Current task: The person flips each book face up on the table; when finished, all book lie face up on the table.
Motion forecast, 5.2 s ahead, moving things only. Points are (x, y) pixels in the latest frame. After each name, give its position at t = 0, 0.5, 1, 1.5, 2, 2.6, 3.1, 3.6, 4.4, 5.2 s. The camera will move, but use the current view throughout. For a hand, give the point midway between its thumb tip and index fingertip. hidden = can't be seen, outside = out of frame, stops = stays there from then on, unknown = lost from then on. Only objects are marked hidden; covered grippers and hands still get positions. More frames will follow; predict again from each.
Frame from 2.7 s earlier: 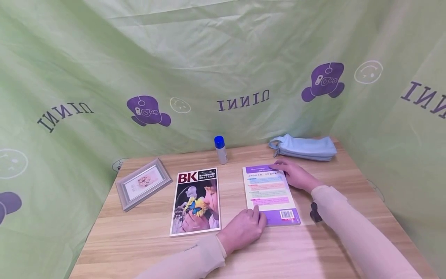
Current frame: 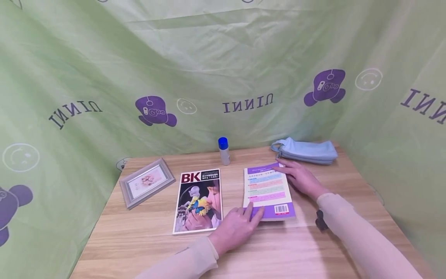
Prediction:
purple paperback book: (268, 191) (264, 191) (262, 190) (261, 186) (262, 183) (261, 180) (261, 179) (261, 176) stops
left hand: (261, 215) (253, 214) (246, 212) (241, 205) (242, 202) (239, 199) (236, 192) (234, 190) (234, 184) (234, 181)
right hand: (280, 171) (280, 172) (280, 171) (281, 168) (284, 165) (285, 163) (286, 164) (288, 162) (291, 160) (291, 159)

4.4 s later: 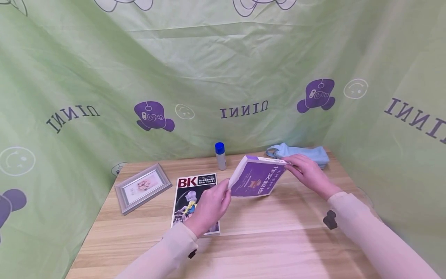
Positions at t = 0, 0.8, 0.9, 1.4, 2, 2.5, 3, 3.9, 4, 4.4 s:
purple paperback book: (257, 177) (259, 178) (259, 178) (262, 184) (263, 192) (263, 196) stops
left hand: (231, 188) (231, 184) (231, 184) (234, 186) (236, 195) (236, 200) (234, 201) (237, 197) stops
right hand: (285, 164) (286, 163) (286, 164) (286, 169) (285, 176) (283, 181) (283, 183) (283, 187) stops

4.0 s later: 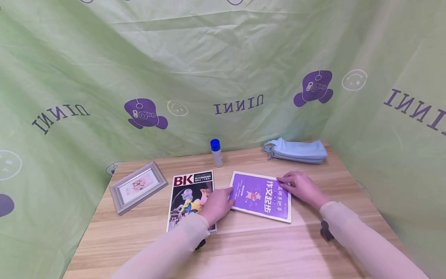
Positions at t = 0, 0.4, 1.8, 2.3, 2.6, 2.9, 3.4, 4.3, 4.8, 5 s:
left hand: (234, 195) (234, 196) (241, 181) (239, 184) (238, 186) (237, 191) (240, 198) (242, 212) (246, 219) (249, 222)
right hand: (281, 183) (281, 184) (279, 207) (279, 203) (279, 200) (280, 196) (281, 189) (277, 182) (273, 178) (272, 177)

